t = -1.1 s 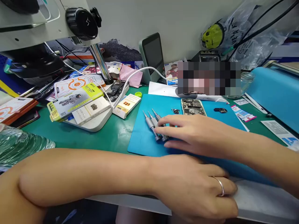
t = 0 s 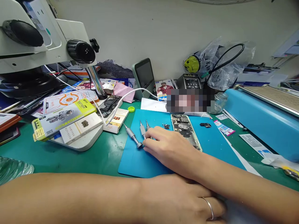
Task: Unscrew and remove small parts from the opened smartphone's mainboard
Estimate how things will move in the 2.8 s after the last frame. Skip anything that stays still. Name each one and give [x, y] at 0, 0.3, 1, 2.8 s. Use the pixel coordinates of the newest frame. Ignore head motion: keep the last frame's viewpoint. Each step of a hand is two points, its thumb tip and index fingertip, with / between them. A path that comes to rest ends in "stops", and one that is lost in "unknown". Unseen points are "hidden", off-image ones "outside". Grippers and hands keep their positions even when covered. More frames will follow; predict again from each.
smooth grey precision screwdriver: [143, 132] [146, 139] [155, 139] [194, 130]
left hand: outside outside outside/[212, 221] [198, 170]/[198, 169]
right hand: [146, 146]/[148, 149] [145, 138]/[145, 144] [164, 135]/[151, 134] [194, 139]/[202, 119]

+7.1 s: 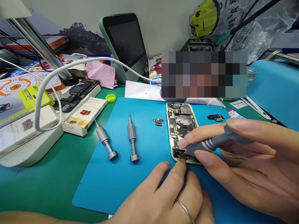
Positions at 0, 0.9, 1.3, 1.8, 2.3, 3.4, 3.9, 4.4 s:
smooth grey precision screwdriver: [209, 145] [206, 144] [207, 146] [207, 148] [202, 150] [205, 148] hidden hidden
left hand: [203, 197]/[204, 186] [204, 200]/[205, 186] [206, 199]/[206, 186] [203, 199]/[204, 184] [201, 199]/[205, 186] [204, 198]/[205, 189] [203, 205]/[203, 190] [198, 205]/[199, 192]

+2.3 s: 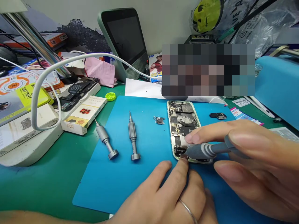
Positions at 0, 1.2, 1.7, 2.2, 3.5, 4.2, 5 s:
smooth grey precision screwdriver: [208, 150] [211, 148] hidden hidden [116, 129] stops
fluted dark grey precision screwdriver: [133, 134] [133, 134] [133, 134] [133, 134] [127, 141] [263, 136] [240, 140]
left hand: [204, 199]/[208, 186] [207, 198]/[208, 189] [206, 205]/[206, 189] [200, 205]/[202, 192] outside/[204, 205] [208, 209]/[210, 193] [208, 205]/[205, 191]

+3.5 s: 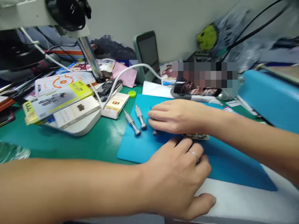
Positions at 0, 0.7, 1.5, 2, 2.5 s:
fluted dark grey precision screwdriver: [153, 121] [230, 111] [220, 114] [233, 112] [273, 99]
left hand: [218, 196]/[203, 163] [205, 164]/[207, 156] [205, 163]/[204, 158] [198, 141]/[193, 139] [206, 129]/[206, 124]
right hand: [156, 124]/[153, 125] [215, 118]/[240, 91] [208, 122]/[217, 96] [214, 120]/[244, 89] [250, 105]/outside

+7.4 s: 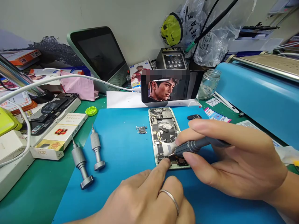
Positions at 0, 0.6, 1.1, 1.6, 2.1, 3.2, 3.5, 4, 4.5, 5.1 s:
fluted dark grey precision screwdriver: [197, 145] [191, 144] [190, 148] [186, 150] [184, 148] [180, 147] [182, 146] [187, 146] [195, 143] [216, 157]
left hand: [194, 203]/[174, 209] [192, 210]/[175, 213] [190, 204]/[171, 215] [194, 202]/[173, 206] [196, 208]/[173, 210] [194, 207]/[172, 207] [190, 209]/[171, 210] [190, 199]/[172, 219] [159, 161]/[159, 165] [165, 150]/[168, 162]
right hand: [185, 150]/[186, 118] [189, 148]/[189, 113] unknown

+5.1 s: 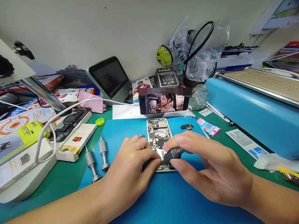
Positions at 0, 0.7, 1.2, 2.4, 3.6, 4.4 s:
fluted dark grey precision screwdriver: [175, 154] [194, 141] [195, 140] [193, 133] stops
left hand: [157, 155]/[160, 165] [158, 144]/[161, 152] [159, 145]/[162, 155] [162, 151]/[166, 153] [165, 155]/[168, 153] [161, 153]/[165, 155]
right hand: [175, 161]/[170, 138] [180, 148]/[204, 116] [181, 141]/[206, 108] [182, 137]/[214, 104] [180, 138]/[206, 102] [179, 139]/[205, 106]

